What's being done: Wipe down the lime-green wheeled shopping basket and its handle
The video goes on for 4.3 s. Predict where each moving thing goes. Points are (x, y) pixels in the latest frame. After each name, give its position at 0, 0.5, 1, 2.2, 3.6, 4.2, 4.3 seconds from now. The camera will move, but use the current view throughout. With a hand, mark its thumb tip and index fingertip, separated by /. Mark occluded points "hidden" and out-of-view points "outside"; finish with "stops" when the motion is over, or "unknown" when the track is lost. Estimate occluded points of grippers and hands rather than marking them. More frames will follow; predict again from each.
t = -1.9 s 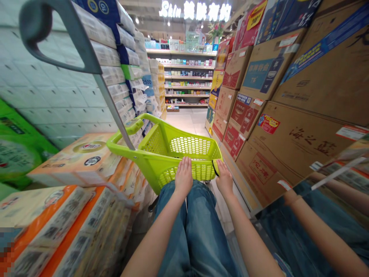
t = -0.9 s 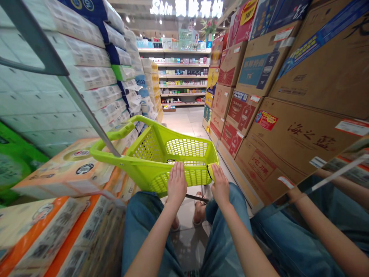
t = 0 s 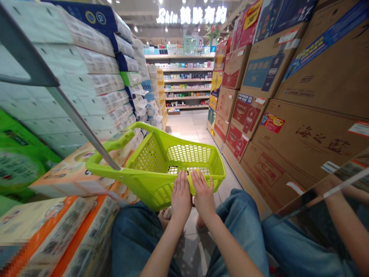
yellow sponge with dark scouring side: (193, 182) (218, 178) (210, 178) (222, 180) (192, 182) (215, 181) (209, 180)
right hand: (198, 191)/(189, 172) (224, 190)/(218, 169) (218, 190)/(207, 171) (228, 193)/(222, 172) (198, 190)/(189, 173) (220, 192)/(215, 172) (213, 192)/(207, 172)

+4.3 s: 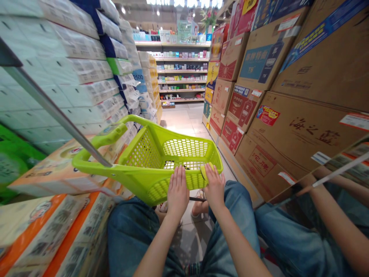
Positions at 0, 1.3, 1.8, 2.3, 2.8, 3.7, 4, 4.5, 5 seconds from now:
lime-green wheeled shopping basket: (159, 160) (160, 160) (159, 160) (160, 159) (160, 159) (181, 145) (184, 143) (186, 150) (184, 154)
yellow sponge with dark scouring side: (206, 173) (194, 176) (216, 173) (197, 174) (219, 173) (213, 171) (189, 176) (193, 187) (210, 188)
left hand: (184, 187)/(184, 167) (184, 186)/(184, 168) (184, 188)/(184, 168) (183, 187)/(184, 169) (184, 188)/(185, 167) (187, 159)/(183, 148) (183, 156)/(182, 149) (163, 165)/(167, 153) (166, 172)/(168, 160)
right hand: (210, 185)/(204, 165) (201, 185)/(191, 167) (220, 185)/(217, 166) (204, 184)/(194, 168) (227, 181)/(216, 166) (218, 178)/(212, 164) (192, 183)/(186, 168) (199, 193)/(187, 181) (218, 195)/(206, 182)

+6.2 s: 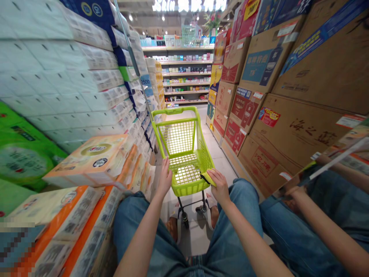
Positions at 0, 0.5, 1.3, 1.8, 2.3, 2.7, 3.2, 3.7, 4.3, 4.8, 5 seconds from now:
yellow sponge with dark scouring side: (208, 178) (212, 175) (211, 173) (188, 188) (190, 187) (202, 182) (182, 193) (209, 177) (204, 181) (181, 193) (187, 192)
left hand: (171, 168)/(170, 157) (175, 194)/(178, 181) (177, 199)/(177, 183) (178, 199)/(177, 184) stops
right hand: (215, 182)/(206, 171) (220, 183)/(210, 168) (219, 182)/(210, 168) (196, 194)/(184, 182) (197, 196)/(188, 180) (210, 190)/(199, 177) (188, 200)/(178, 187) (215, 188)/(207, 173) (211, 188)/(201, 178) (188, 198)/(179, 185) (194, 196)/(182, 187)

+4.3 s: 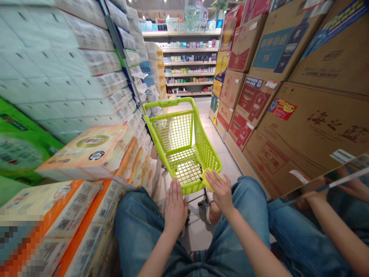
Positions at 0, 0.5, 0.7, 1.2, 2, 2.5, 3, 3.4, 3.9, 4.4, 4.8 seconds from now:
yellow sponge with dark scouring side: (208, 178) (184, 191) (190, 189) (209, 177) (216, 171) (186, 188) (216, 171) (186, 188) (217, 172) (183, 191) (211, 176)
right hand: (216, 186)/(206, 174) (191, 196)/(181, 182) (197, 194)/(185, 184) (214, 189)/(207, 170) (223, 184)/(214, 165) (195, 195)/(182, 181) (222, 184)/(214, 166) (194, 197)/(183, 180) (226, 185)/(216, 167) (192, 199)/(180, 183) (219, 187)/(209, 171)

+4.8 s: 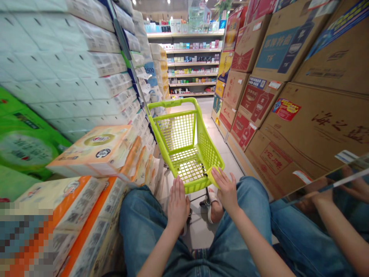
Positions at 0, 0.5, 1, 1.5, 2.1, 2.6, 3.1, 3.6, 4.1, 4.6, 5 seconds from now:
yellow sponge with dark scouring side: (213, 175) (187, 187) (220, 171) (186, 187) (215, 173) (196, 184) (198, 183) (217, 174) (186, 189) (219, 171) (187, 188)
right hand: (221, 186)/(211, 170) (197, 196)/(187, 179) (227, 183)/(217, 166) (194, 196)/(184, 180) (222, 186)/(213, 168) (206, 192)/(193, 180) (205, 194)/(194, 176) (224, 184)/(212, 170) (192, 197)/(182, 182) (226, 184)/(217, 166) (193, 195)/(183, 181)

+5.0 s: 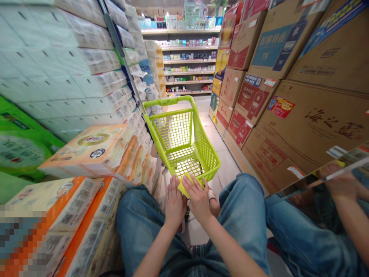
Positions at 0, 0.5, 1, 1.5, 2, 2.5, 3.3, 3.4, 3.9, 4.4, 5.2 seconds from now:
yellow sponge with dark scouring side: (184, 186) (212, 170) (192, 182) (199, 179) (212, 171) (181, 187) (185, 186) (181, 188) (217, 168) (191, 182) (213, 171)
right hand: (190, 193)/(180, 180) (218, 183)/(211, 164) (201, 189)/(188, 177) (206, 189)/(195, 172) (221, 181)/(208, 167) (190, 193)/(179, 179) (194, 194)/(183, 179) (189, 195)/(178, 181) (225, 180)/(215, 162) (200, 190)/(186, 178) (219, 176)/(209, 166)

